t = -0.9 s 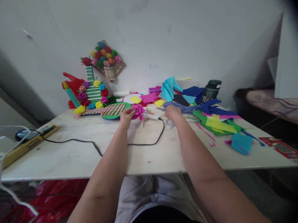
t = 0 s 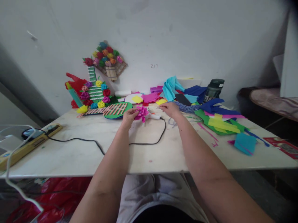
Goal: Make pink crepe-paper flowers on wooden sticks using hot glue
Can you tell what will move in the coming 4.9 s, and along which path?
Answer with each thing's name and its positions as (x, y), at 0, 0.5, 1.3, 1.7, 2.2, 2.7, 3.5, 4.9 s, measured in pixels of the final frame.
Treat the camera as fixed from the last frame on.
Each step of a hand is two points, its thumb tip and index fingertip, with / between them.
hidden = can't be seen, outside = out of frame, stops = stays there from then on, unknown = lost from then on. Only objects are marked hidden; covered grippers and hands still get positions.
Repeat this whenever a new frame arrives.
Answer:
thin wooden stick: (161, 107) (158, 109) (157, 109) (157, 110) (157, 111) (165, 100) (165, 103) (162, 104)
right hand: (160, 107)/(159, 107) (156, 108)/(155, 109) (156, 109)/(155, 109) (156, 109)/(155, 110) (155, 109)/(154, 110) (163, 101)/(164, 105) (165, 98)/(164, 102) (162, 99)/(161, 104)

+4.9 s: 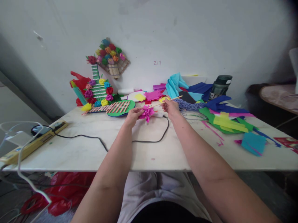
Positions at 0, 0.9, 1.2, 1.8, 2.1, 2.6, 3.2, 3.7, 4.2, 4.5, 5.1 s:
pink crepe-paper flower: (148, 113) (148, 113) (148, 114) (149, 114) (148, 113) (148, 112) (149, 112) (146, 111) (148, 109) (149, 111) (152, 117)
thin wooden stick: (165, 102) (166, 101) (166, 101) (166, 100) (167, 101) (168, 102) (167, 102) (179, 100) (161, 113) (162, 111) (159, 109)
right hand: (165, 97)/(164, 101) (164, 97)/(164, 101) (164, 98)/(164, 101) (164, 96)/(164, 100) (166, 98)/(164, 100) (167, 99)/(166, 100) (168, 101)/(166, 102) (177, 98)/(177, 99) (152, 111)/(158, 111) (154, 111)/(160, 110) (157, 114)/(161, 113)

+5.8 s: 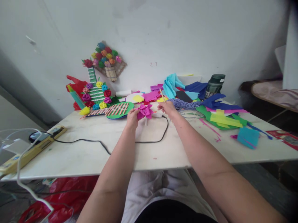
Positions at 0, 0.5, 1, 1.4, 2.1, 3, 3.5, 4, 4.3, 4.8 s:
pink crepe-paper flower: (145, 111) (148, 109) (151, 115) (150, 119) (144, 112) (141, 112) (142, 112) stops
thin wooden stick: (165, 103) (162, 105) (160, 104) (158, 106) (166, 100) (154, 104) (153, 108) (154, 110) stops
left hand: (141, 109)/(138, 110) (144, 109)/(139, 107) (146, 113)/(147, 109) (148, 114)/(145, 116) (140, 110)/(139, 111) (137, 111)/(135, 111) (138, 111)/(136, 111) stops
right hand: (158, 103)/(158, 107) (153, 108)/(156, 108) (154, 111)/(156, 111) (153, 114)/(154, 113) (161, 97)/(162, 105) (156, 108)/(150, 107) (153, 108)/(151, 109) (152, 110)/(153, 114) (153, 110)/(153, 113) (155, 113)/(157, 115)

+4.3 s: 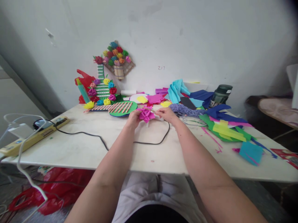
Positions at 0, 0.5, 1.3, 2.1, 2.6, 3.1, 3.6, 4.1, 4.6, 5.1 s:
left hand: (142, 112)/(141, 111) (142, 112)/(141, 110) (145, 115)/(146, 108) (144, 113)/(147, 110) (145, 111)/(148, 111) (146, 113)/(148, 110) (148, 113)/(148, 111) stops
right hand: (156, 113)/(156, 116) (158, 115)/(159, 118) (158, 114)/(153, 109) (156, 114)/(150, 111) stops

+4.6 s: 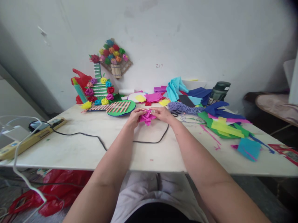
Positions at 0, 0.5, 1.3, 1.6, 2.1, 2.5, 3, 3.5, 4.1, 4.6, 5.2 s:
pink crepe-paper flower: (148, 117) (148, 117) (148, 117) (148, 117) (148, 117) (148, 117) (149, 118) (148, 118) (143, 110) stops
white hot glue gun: hidden hidden hidden hidden hidden hidden hidden hidden (153, 113) (154, 114) (162, 102)
thin wooden stick: (152, 110) (152, 110) (153, 111) (153, 111) (153, 111) (153, 111) (153, 112) (153, 112) (155, 102) (152, 101) (148, 104)
left hand: (147, 113)/(145, 111) (147, 112)/(145, 111) (147, 113)/(147, 111) (146, 113)/(147, 111) (147, 113)/(146, 112) (148, 112)/(145, 113) (147, 113)/(147, 112) (148, 112)/(147, 111) (141, 106)/(139, 105) (139, 105)/(137, 105) (139, 104)/(137, 106)
right hand: (152, 113)/(149, 109) (152, 113)/(149, 110) (152, 113)/(149, 111) (152, 113)/(149, 111) (153, 113)/(149, 109) (153, 113)/(149, 110) (153, 114)/(150, 111) (153, 114)/(150, 112) (157, 113)/(156, 112) (158, 118)/(158, 114) (160, 109)/(163, 112)

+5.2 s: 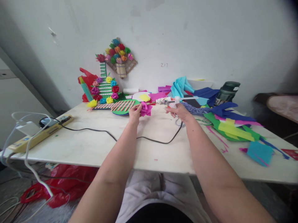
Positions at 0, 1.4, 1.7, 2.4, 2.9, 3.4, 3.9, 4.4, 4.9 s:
pink crepe-paper flower: (146, 109) (148, 112) (148, 112) (147, 112) (146, 110) (141, 106) (150, 110) (152, 112) (153, 112)
white hot glue gun: (168, 102) (160, 105) (160, 105) (160, 104) (166, 99) (163, 111) (161, 117) stops
thin wooden stick: (153, 103) hidden hidden hidden (152, 103) (151, 97) (158, 104) (159, 106) (159, 106)
left hand: (144, 104)/(142, 105) (146, 104)/(145, 107) (146, 104)/(144, 107) (146, 105)/(144, 107) (144, 105)/(142, 106) (138, 103)/(137, 103) (147, 106)/(146, 105) (150, 107)/(148, 107) (149, 110)/(148, 106)
right hand: (165, 108)/(168, 112) (157, 112)/(159, 109) (157, 112)/(159, 110) (157, 111)/(159, 110) (161, 107)/(165, 109) (164, 116)/(162, 111) (158, 119)/(156, 113) (160, 102)/(158, 107) (162, 101)/(161, 106)

